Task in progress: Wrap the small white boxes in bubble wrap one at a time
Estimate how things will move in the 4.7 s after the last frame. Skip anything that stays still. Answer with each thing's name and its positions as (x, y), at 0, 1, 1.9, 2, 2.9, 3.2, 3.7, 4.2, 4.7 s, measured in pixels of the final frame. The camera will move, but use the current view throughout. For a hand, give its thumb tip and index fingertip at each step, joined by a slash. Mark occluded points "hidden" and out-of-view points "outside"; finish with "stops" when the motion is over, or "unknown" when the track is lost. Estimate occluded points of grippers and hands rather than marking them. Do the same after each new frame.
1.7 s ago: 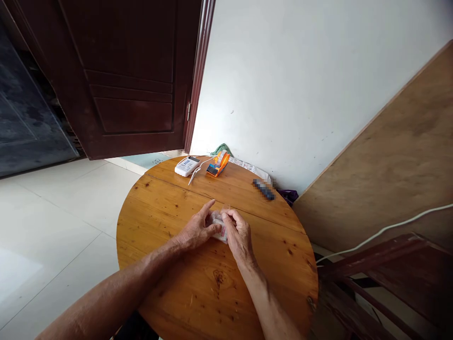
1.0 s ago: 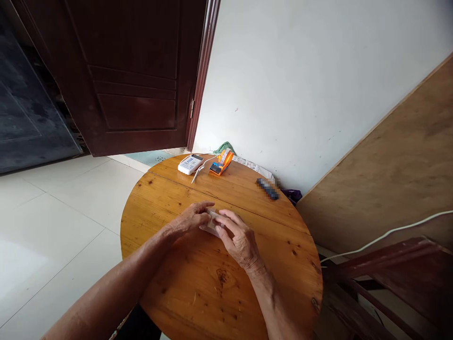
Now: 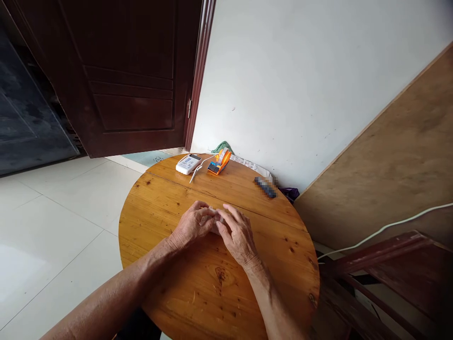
pink bubble wrap sheet: (216, 222) (212, 221) (218, 225) (220, 226) (217, 226) (217, 225) (225, 223) (223, 224) (215, 245)
small white box with red print: hidden (214, 220) (220, 227) (220, 226) (219, 246) (218, 242) (219, 233) stops
left hand: (212, 219)/(216, 216) (194, 200)/(194, 199) (214, 228)/(216, 205) (219, 232)/(217, 207) (214, 212)/(208, 216) (215, 211)/(213, 210) (200, 218)/(205, 210) (212, 213)/(215, 203) (208, 231)/(213, 217)
right hand: (220, 221)/(216, 209) (238, 214)/(235, 211) (229, 216)/(225, 216) (233, 214)/(229, 215) (237, 211)/(242, 204) (226, 220)/(234, 204) (240, 218)/(239, 211) (244, 212)/(235, 208) (224, 239)/(225, 226)

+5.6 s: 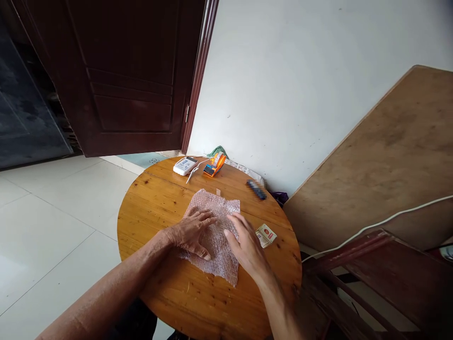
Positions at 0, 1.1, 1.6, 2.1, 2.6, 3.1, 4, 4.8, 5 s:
pink bubble wrap sheet: (214, 236) (207, 236) (212, 237) (208, 233) (209, 234) (208, 227) stops
small white box with red print: (265, 235) (265, 235) (265, 235) (265, 235) (267, 236) (223, 225) (217, 228) stops
left hand: (212, 262)/(220, 219) (206, 197)/(205, 195) (211, 226)/(216, 212) (222, 277)/(227, 241) (223, 285)/(227, 247) (223, 284)/(234, 243) (203, 264)/(206, 221) (200, 262)/(206, 223) (199, 265)/(202, 241)
right hand: (229, 228)/(225, 214) (221, 219)/(224, 209) (221, 219)/(224, 209) (230, 214)/(226, 207) (264, 238)/(270, 230) (219, 227)/(222, 222) (219, 236)/(219, 216) (216, 238)/(217, 218) (218, 236)/(220, 214)

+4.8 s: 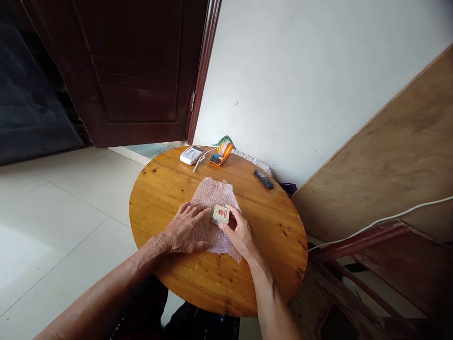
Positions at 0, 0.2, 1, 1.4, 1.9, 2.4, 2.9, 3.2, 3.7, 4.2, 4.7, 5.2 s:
pink bubble wrap sheet: (214, 216) (215, 216) (224, 204) (221, 204) (220, 208) (221, 208) (221, 209) (219, 208) (218, 206) (212, 203) (210, 201) (223, 201)
left hand: (207, 246)/(213, 210) (206, 248)/(209, 227) (213, 206)/(215, 209) (218, 212)/(216, 208) (216, 212)/(213, 212) (214, 211)/(213, 212) (212, 210)/(212, 211) (213, 211)/(213, 209) (214, 212)/(216, 208) (197, 202)/(197, 199) (192, 207)/(190, 203) (213, 208)/(214, 210)
right hand: (222, 224)/(223, 205) (224, 222)/(226, 202) (229, 217)/(232, 207) (230, 215)/(230, 217) (229, 215)/(226, 218) (231, 213)/(233, 222) (231, 214)/(231, 219) (230, 215)/(233, 221) (230, 216)/(226, 213) (210, 222)/(209, 211) (208, 219)/(210, 216) (212, 220)/(212, 208)

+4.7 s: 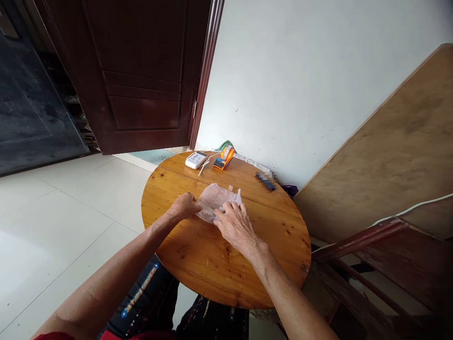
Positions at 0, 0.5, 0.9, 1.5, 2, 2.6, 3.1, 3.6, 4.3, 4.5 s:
pink bubble wrap sheet: (217, 203) (229, 202) (233, 213) (234, 213) (232, 210) (229, 207) stops
left hand: (199, 209)/(197, 205) (220, 209)/(221, 211) (221, 216)/(223, 220) (224, 218)/(226, 218) (227, 219)/(228, 219) (228, 221)/(233, 207) (221, 217)/(228, 209) (224, 223)/(230, 208) (222, 224)/(228, 216) (222, 223)/(229, 220)
right hand: (215, 220)/(217, 217) (219, 221)/(219, 209) (245, 226)/(244, 218) (235, 221)/(243, 211) (231, 211)/(235, 206) (228, 206)/(231, 205) (231, 221)/(227, 203) (232, 221)/(217, 207) (238, 216)/(236, 215) (235, 214)/(231, 212)

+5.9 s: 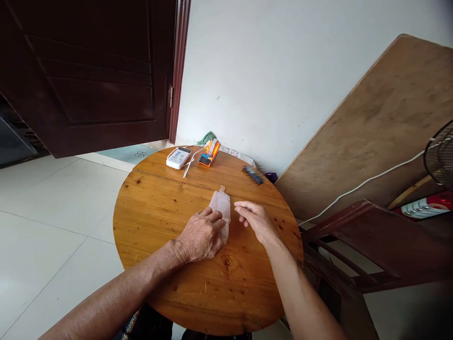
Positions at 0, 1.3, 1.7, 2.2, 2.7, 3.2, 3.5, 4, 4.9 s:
pink bubble wrap sheet: (221, 213) (224, 217) (219, 229) (217, 226) (216, 226) (217, 224) (217, 222) (213, 217) (213, 215)
left hand: (218, 237)/(226, 230) (214, 233)/(222, 225) (218, 233)/(215, 206) (215, 221)/(209, 222) (220, 228)/(218, 209) (219, 220)/(213, 202) (214, 216)/(211, 201) (211, 212)/(210, 204) (209, 220)/(214, 213)
right hand: (234, 208)/(232, 206) (224, 221)/(224, 220) (221, 237)/(220, 232) (219, 230)/(217, 224) (222, 218)/(220, 221) (218, 211)/(217, 213) (220, 206)/(218, 213) (219, 204)/(216, 206) (221, 223)/(214, 216)

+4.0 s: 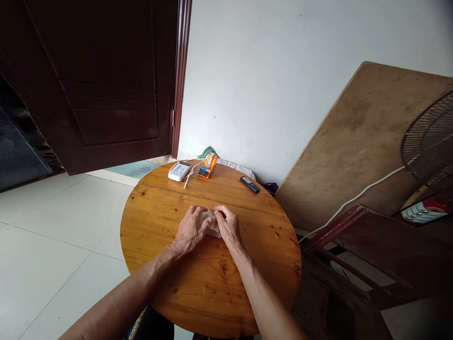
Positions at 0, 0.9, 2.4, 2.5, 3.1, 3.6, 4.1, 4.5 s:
small white box with red print: hidden hidden (212, 223) (212, 222) (208, 243) (213, 236) (216, 230) hidden
left hand: (208, 219)/(208, 212) (207, 227)/(212, 221) (204, 229)/(203, 208) (206, 230)/(204, 207) (209, 218)/(211, 212) (212, 225)/(206, 211) (188, 212)/(189, 198) (214, 221)/(215, 220)
right hand: (215, 212)/(213, 213) (218, 230)/(211, 222) (218, 216)/(213, 219) (218, 206)/(214, 210) (230, 194)/(229, 197) (231, 219)/(228, 217) (240, 217)/(241, 207) (224, 234)/(220, 229)

